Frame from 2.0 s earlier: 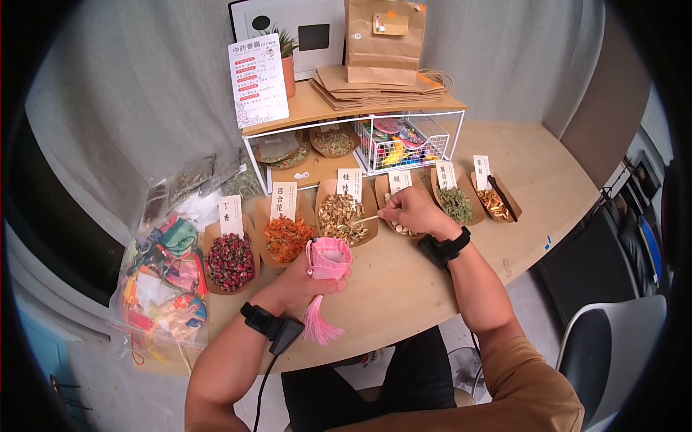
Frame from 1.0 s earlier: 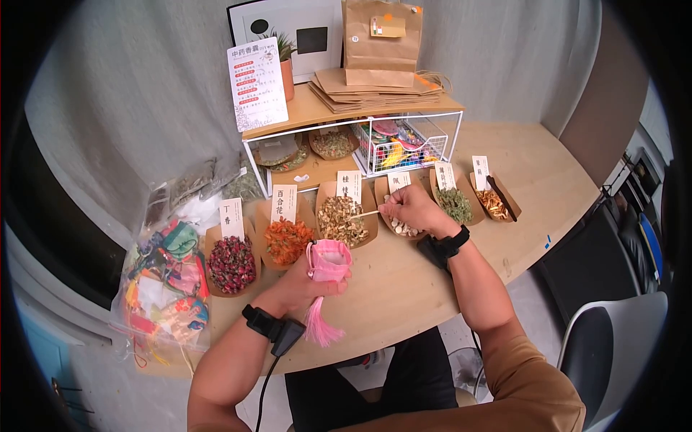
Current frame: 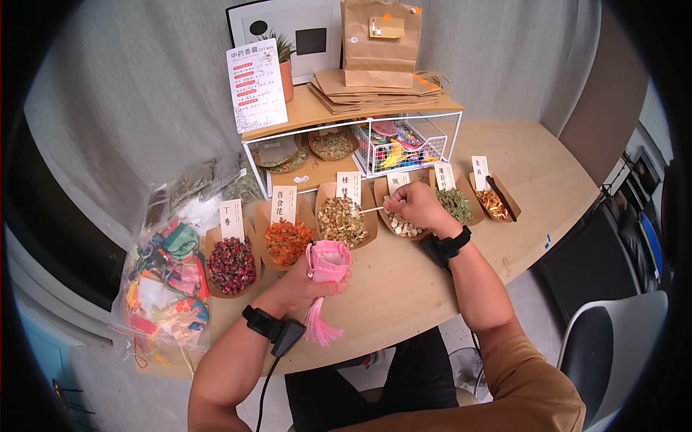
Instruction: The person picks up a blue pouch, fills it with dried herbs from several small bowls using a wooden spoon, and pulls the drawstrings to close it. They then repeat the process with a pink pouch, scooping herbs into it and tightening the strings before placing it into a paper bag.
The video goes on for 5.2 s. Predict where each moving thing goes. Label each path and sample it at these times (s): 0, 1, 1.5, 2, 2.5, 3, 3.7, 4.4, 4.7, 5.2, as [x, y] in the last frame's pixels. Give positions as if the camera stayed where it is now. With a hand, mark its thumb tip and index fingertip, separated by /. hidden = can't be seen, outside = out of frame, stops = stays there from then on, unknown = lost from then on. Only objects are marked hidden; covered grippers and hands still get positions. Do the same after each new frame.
small wooden spoon: [370, 210] [365, 220] [365, 218] [364, 216] [364, 208] [352, 235] [365, 199] [365, 224] stops
right hand: [386, 205]/[396, 211] [382, 214]/[392, 219] [381, 213]/[392, 221] [381, 212]/[393, 221] [382, 204]/[395, 215] [374, 225]/[377, 227] [383, 195]/[393, 204] [383, 217]/[394, 222] [381, 217]/[393, 225] [378, 213]/[389, 225]

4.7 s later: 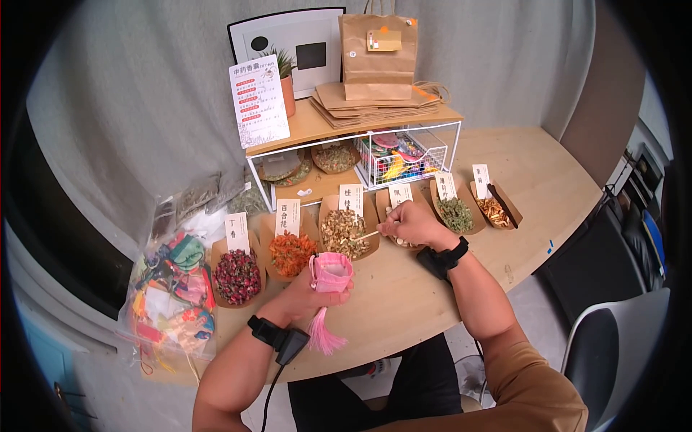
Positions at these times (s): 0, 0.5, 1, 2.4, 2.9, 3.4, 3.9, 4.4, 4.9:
small wooden spoon: [365, 235] [366, 232] [365, 229] [354, 244] [372, 214] [369, 229] [365, 232] [366, 230] [365, 226]
right hand: [383, 228]/[395, 236] [379, 225]/[391, 235] [379, 221]/[389, 233] [376, 233]/[379, 237] [389, 210]/[394, 217] [388, 224]/[396, 230] [381, 227]/[394, 237] [379, 223]/[395, 235] [380, 221]/[395, 233]

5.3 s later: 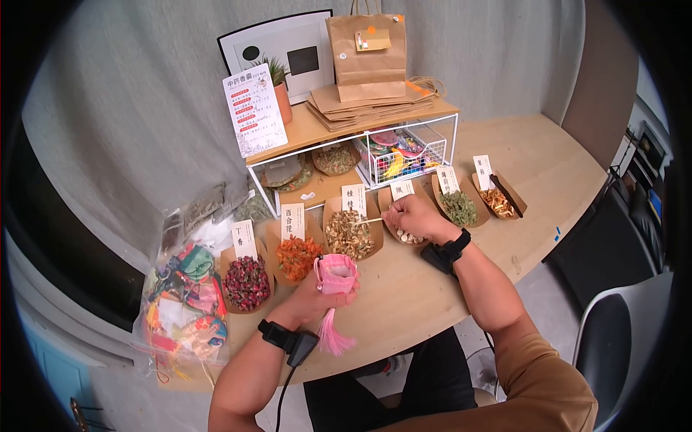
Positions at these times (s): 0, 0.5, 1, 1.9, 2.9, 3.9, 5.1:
small wooden spoon: [369, 220] [367, 214] [353, 249] [367, 214] [367, 227] [369, 225] [373, 230]
right hand: [384, 217]/[397, 228] [383, 210]/[394, 223] [375, 242]/[380, 242] [385, 212]/[393, 217] [383, 216]/[391, 219] [387, 211]/[390, 212] [387, 220]/[398, 228]

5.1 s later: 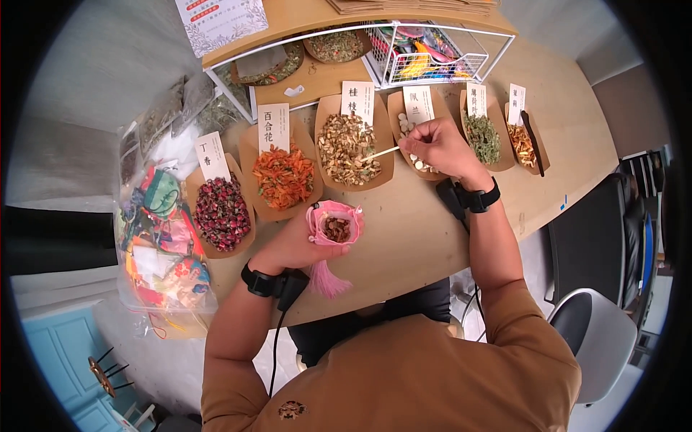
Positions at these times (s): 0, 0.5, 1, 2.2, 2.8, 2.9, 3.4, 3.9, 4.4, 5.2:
small wooden spoon: [382, 152] [379, 150] [378, 143] [373, 149] [379, 151] [377, 152] [377, 149] [377, 143] [375, 167] [380, 126]
right hand: [402, 143]/[415, 157] [400, 138]/[408, 151] [404, 131]/[411, 144] [413, 141]/[418, 147] [404, 140]/[413, 151] [400, 140]/[410, 153] [401, 138]/[408, 150] [405, 131]/[412, 143] [410, 145]/[417, 155] [409, 123]/[410, 129]

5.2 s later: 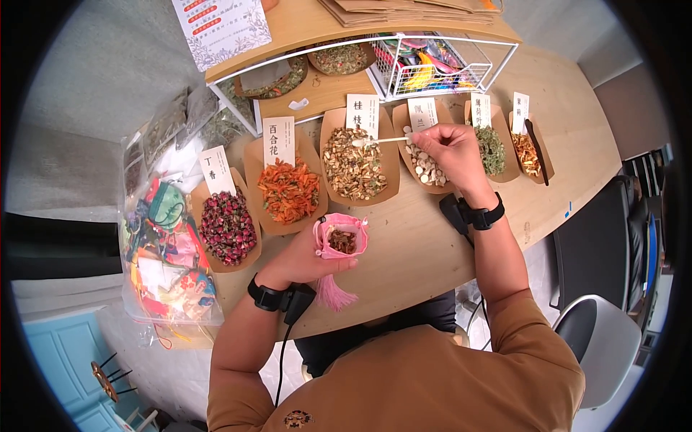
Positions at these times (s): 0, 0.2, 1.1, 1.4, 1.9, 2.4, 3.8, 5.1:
small wooden spoon: [385, 140] [380, 147] [384, 160] [386, 157] [389, 157] [373, 210] [381, 165] [376, 211]
right hand: [414, 137]/[415, 143] [409, 145]/[411, 150] [409, 151]/[417, 163] [411, 145]/[419, 159] [418, 144]/[424, 156] [411, 190]/[420, 189] [407, 160]/[415, 171] [415, 190]/[422, 188]

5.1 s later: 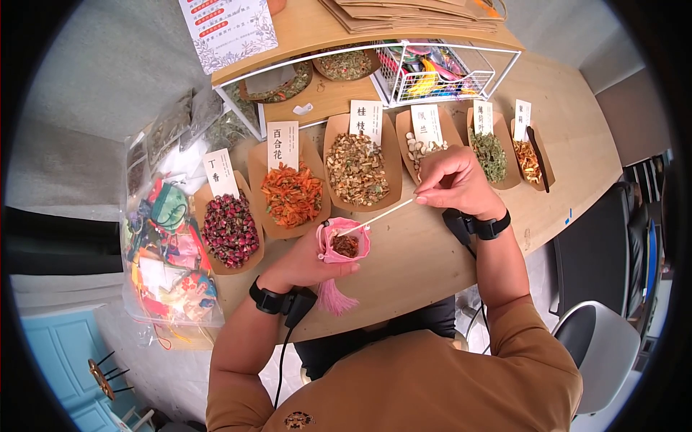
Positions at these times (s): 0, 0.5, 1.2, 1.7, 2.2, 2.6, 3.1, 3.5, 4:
small wooden spoon: [378, 217] [400, 156] [388, 174] [387, 176] [386, 171] [387, 164] [378, 214] [380, 201] [398, 135]
right hand: [417, 197]/[425, 195] [425, 151]/[435, 159] [414, 171]/[425, 181] [412, 174]/[423, 184] [411, 169]/[421, 180] [417, 163]/[421, 171] [415, 204]/[425, 204] [420, 189]/[431, 192] [423, 140]/[427, 149]

